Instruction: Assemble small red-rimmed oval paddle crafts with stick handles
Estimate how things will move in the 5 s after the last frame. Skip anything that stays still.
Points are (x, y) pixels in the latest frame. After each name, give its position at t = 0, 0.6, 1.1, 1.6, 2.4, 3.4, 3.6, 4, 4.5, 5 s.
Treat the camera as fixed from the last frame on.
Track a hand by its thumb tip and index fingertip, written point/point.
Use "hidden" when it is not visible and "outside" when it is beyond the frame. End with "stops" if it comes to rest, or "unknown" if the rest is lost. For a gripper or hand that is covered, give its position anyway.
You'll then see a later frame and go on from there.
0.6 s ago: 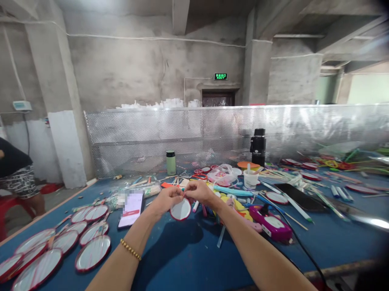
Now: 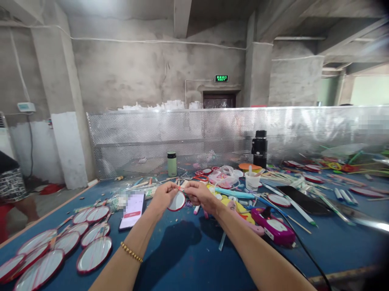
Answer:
small red-rimmed oval paddle: (177, 200) (166, 189) (168, 189) (174, 192) (171, 192) (173, 196) (178, 202) (182, 207) stops
left hand: (180, 190)/(179, 191) (160, 183)/(162, 183) (160, 181)/(162, 182) (170, 186)/(171, 187) (165, 188)/(169, 187) (167, 189)/(172, 190) (172, 194)/(178, 193) (178, 194)/(184, 195) (179, 194)/(185, 194) (180, 195)/(185, 200)
right hand: (184, 190)/(187, 191) (168, 200)/(167, 203) (168, 195)/(168, 199) (177, 197)/(177, 199) (176, 191)/(176, 195) (180, 190)/(182, 190) (182, 194)/(181, 197) (183, 199)/(182, 204) (185, 198)/(183, 200) (185, 196)/(185, 199)

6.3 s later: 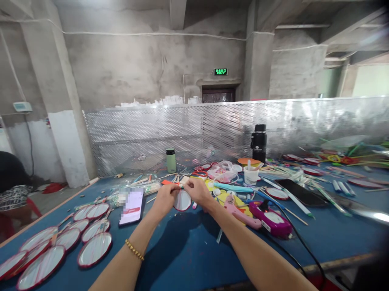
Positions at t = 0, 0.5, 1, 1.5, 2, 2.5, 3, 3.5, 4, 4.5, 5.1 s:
right hand: (186, 186)/(186, 191) (184, 188)/(179, 186) (185, 190)/(180, 189) (181, 190)/(179, 192) (181, 189)/(179, 192) (184, 187)/(182, 188) (186, 185)/(184, 187) (186, 185)/(184, 187) (186, 184)/(184, 185) (183, 186)/(182, 188) (182, 187)/(182, 189)

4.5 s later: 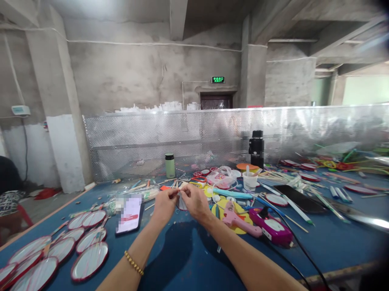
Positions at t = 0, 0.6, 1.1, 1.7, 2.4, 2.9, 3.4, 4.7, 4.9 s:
small red-rimmed oval paddle: (182, 201) (181, 202) (181, 199) (180, 198) (174, 191) (175, 193) stops
left hand: (177, 196)/(181, 190) (175, 196)/(181, 191) (172, 196)/(178, 190) (174, 194)/(179, 189) (168, 192)/(172, 188) stops
right hand: (182, 191)/(181, 193) (182, 193)/(181, 195) (188, 185)/(187, 187) (185, 192)/(181, 196) (192, 192)/(189, 193) (193, 204)/(191, 207) (194, 201)/(190, 203) (188, 202)/(186, 204) (189, 199)/(186, 200)

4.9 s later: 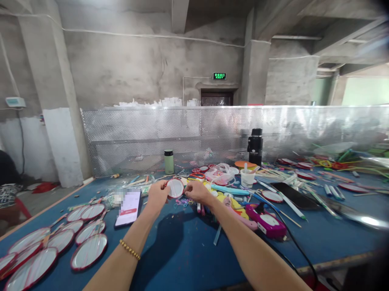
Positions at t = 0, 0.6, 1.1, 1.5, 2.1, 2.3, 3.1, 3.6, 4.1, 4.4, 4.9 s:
small red-rimmed oval paddle: (176, 188) (179, 199) (177, 197) (175, 193) (175, 195) (176, 196) (180, 202) (181, 203) (181, 203) (180, 202) (180, 206)
left hand: (168, 188)/(173, 185) (174, 197)/(178, 196) (172, 195)/(176, 195) (171, 191)/(175, 189) (171, 193)/(175, 192) (171, 193)/(175, 192) (175, 201)/(179, 198) (177, 202)/(184, 192) (178, 201)/(183, 192) (177, 200)/(183, 192) (175, 205)/(182, 195)
right hand: (187, 195)/(184, 195) (186, 189)/(185, 189) (188, 187)/(190, 187) (188, 181)/(190, 182) (190, 189)/(189, 189) (188, 188)/(189, 189) (183, 189)/(183, 191) (182, 190)/(181, 191) (182, 190)/(182, 191) (182, 188)/(182, 190) (184, 193)/(182, 194)

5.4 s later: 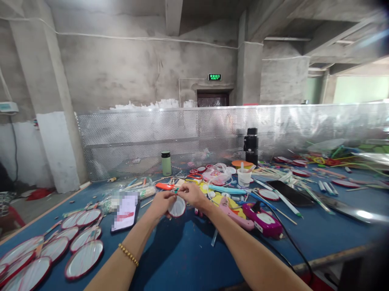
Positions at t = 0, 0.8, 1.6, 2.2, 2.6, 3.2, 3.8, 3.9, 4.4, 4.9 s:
small red-rimmed oval paddle: (177, 206) (180, 209) (177, 206) (175, 204) (174, 205) (174, 201) (169, 193) (170, 194) (168, 194) (161, 191)
left hand: (178, 198)/(179, 199) (183, 199)/(181, 200) (182, 196)/(179, 194) (179, 194)/(177, 193) (175, 196)/(177, 193) (172, 192)/(175, 190) (165, 185)/(168, 184) (164, 185)/(167, 183) (165, 185)/(167, 184) (156, 184)/(158, 183)
right hand: (179, 194)/(178, 195) (179, 195)/(178, 197) (179, 193)/(181, 191) (183, 192)/(178, 193) (181, 193)/(178, 194) (182, 193)/(180, 194) (180, 194)/(178, 196) (179, 195)/(178, 197) (177, 198)/(172, 197) (170, 211)/(160, 210)

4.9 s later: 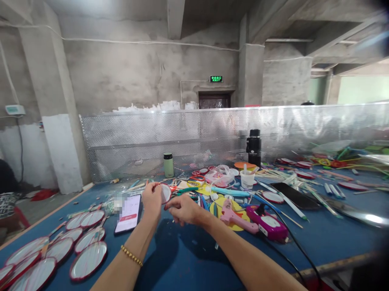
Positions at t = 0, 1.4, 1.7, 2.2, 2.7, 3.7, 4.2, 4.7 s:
small red-rimmed oval paddle: (163, 193) (171, 196) (173, 198) (174, 198) (174, 199) (168, 196) (166, 198) (176, 207)
left hand: (159, 186)/(161, 185) (167, 187)/(169, 187) (171, 185)/(173, 188) (173, 186)/(172, 195) (176, 189)/(177, 191) (165, 186)/(166, 193) (165, 187)/(165, 194) (176, 195)/(176, 200)
right hand: (173, 213)/(163, 212) (175, 191)/(176, 195) (178, 193)/(176, 194) (179, 194)/(177, 194) (179, 194)/(176, 194) (182, 204)/(181, 206) (181, 200)/(180, 201) (181, 195)/(182, 199)

